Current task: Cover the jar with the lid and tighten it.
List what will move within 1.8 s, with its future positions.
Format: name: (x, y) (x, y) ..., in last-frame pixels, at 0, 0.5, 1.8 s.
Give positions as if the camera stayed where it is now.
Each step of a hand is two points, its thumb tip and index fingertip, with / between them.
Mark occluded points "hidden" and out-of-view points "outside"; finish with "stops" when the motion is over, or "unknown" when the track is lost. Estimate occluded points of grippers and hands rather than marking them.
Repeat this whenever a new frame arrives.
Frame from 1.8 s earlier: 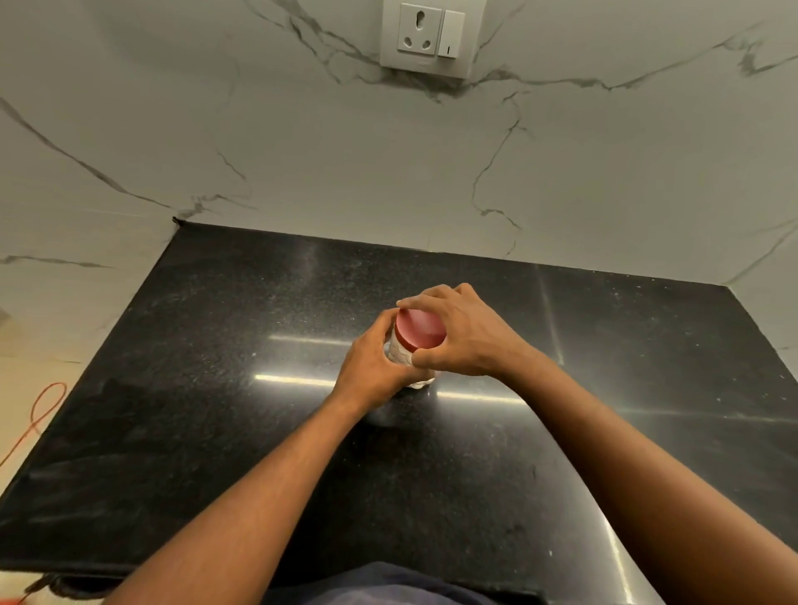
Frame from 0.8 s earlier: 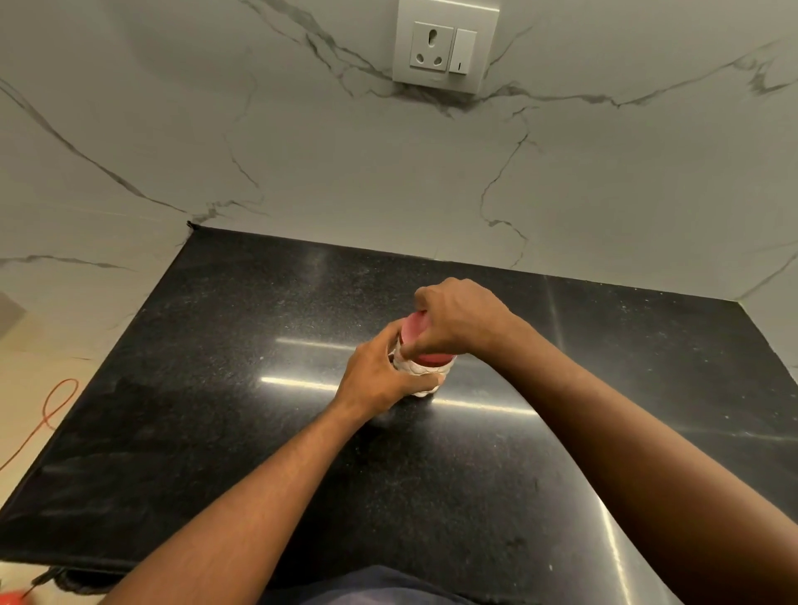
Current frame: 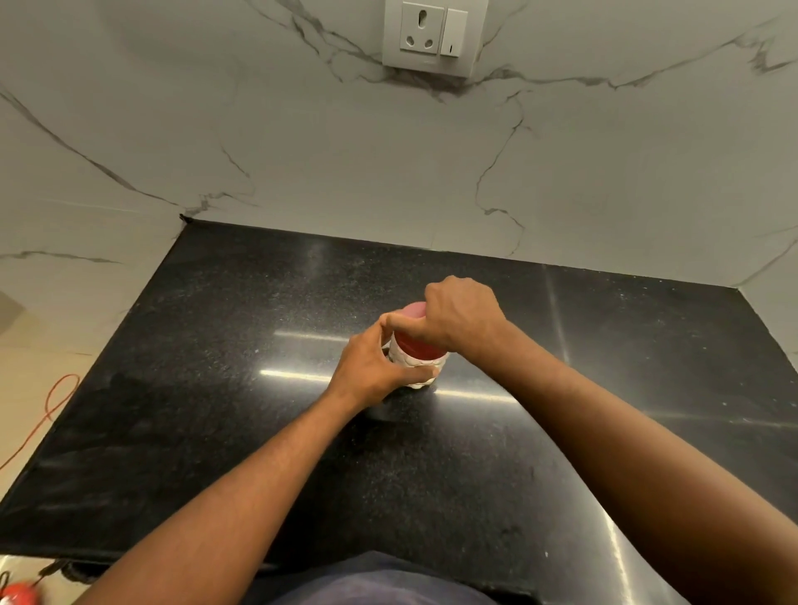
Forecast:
right hand: (384, 315)/(440, 316) (389, 335)/(438, 316) (402, 354)/(418, 297)

